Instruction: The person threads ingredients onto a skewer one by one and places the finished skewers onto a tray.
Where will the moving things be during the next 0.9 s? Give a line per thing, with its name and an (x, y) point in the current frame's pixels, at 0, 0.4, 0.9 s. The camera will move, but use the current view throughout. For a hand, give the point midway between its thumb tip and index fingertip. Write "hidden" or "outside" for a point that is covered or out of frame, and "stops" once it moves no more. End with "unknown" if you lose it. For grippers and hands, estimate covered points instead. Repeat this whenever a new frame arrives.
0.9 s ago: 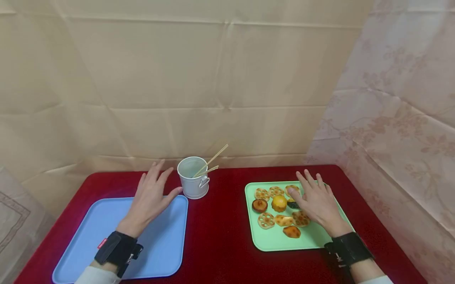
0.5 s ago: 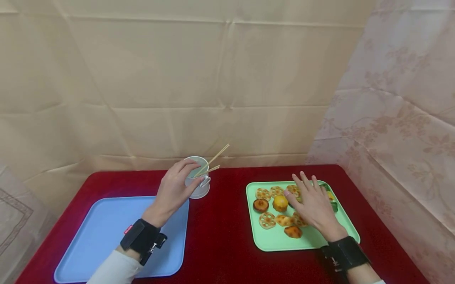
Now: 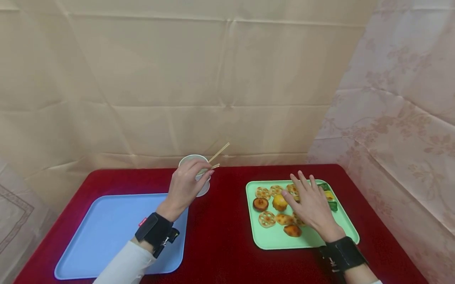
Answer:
bamboo skewer: hidden (211, 168) (233, 183)
left hand: (214, 170) (213, 171) (234, 181)

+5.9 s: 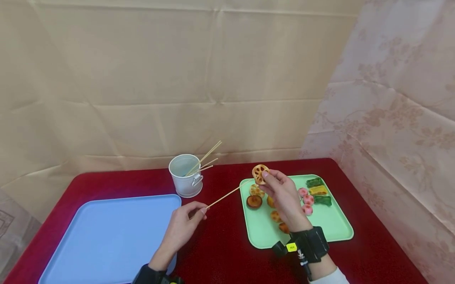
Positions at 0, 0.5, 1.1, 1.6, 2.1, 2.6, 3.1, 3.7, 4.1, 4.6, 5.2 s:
lotus root slice: (260, 174) (256, 177) (246, 182) (237, 191) (227, 199) (221, 204) (219, 205) stops
right hand: (265, 173) (260, 175) (251, 180) (242, 189) (231, 198) (226, 203) (229, 197) (254, 190) (255, 198) (257, 201) (254, 192)

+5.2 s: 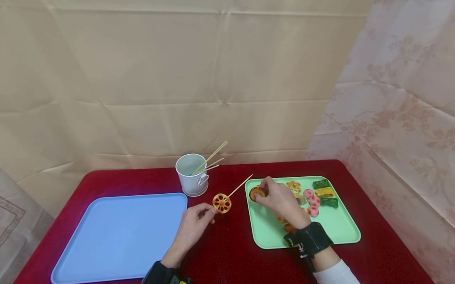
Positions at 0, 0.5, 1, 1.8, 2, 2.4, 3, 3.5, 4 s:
brown mushroom cap: (257, 194) (258, 185) (258, 182) (257, 178) (256, 178) (253, 180) (241, 189) (237, 192) (236, 193)
right hand: (259, 192) (258, 183) (259, 176) (260, 172) (258, 173) (255, 176) (244, 187) (239, 190) (238, 190)

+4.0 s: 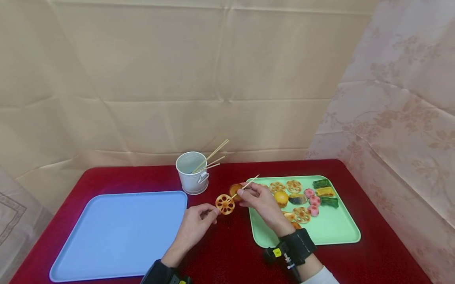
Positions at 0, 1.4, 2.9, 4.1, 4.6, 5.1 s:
lotus root slice: (261, 193) (261, 193) (259, 191) (265, 180) (266, 176) (264, 174)
right hand: (239, 189) (263, 179) (260, 193) (264, 175) (269, 171) (268, 169)

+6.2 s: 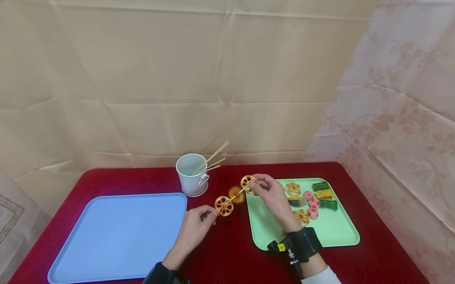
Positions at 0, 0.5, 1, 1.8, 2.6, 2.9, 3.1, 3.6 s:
bamboo skewer: (228, 202) (228, 201) (228, 201) (227, 202) (226, 204) (224, 204) (218, 204) (188, 213)
lotus root slice: (224, 206) (224, 205) (223, 206) (223, 207) (222, 209) (219, 208) (213, 209) (182, 218)
brown mushroom cap: (237, 195) (236, 194) (235, 195) (235, 195) (234, 197) (231, 197) (225, 197) (197, 206)
lotus root slice: (249, 184) (248, 183) (247, 184) (246, 185) (244, 186) (243, 186) (236, 185) (210, 196)
left hand: (219, 213) (218, 212) (216, 213) (216, 213) (217, 216) (212, 215) (206, 217) (176, 225)
right hand: (251, 180) (251, 181) (250, 184) (249, 185) (248, 186) (248, 186) (252, 184) (266, 186)

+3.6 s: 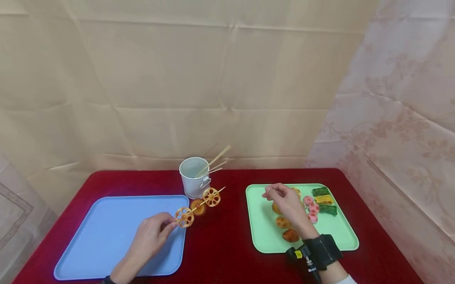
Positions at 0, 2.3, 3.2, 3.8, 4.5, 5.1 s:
bamboo skewer: (190, 212) (93, 230) (87, 237) stops
lotus root slice: (184, 217) (91, 235) stops
brown mushroom cap: (198, 207) (101, 220) stops
lotus root slice: (211, 197) (108, 205) stops
left hand: (178, 225) (83, 254) (169, 190) (215, 171) (222, 174) (221, 170)

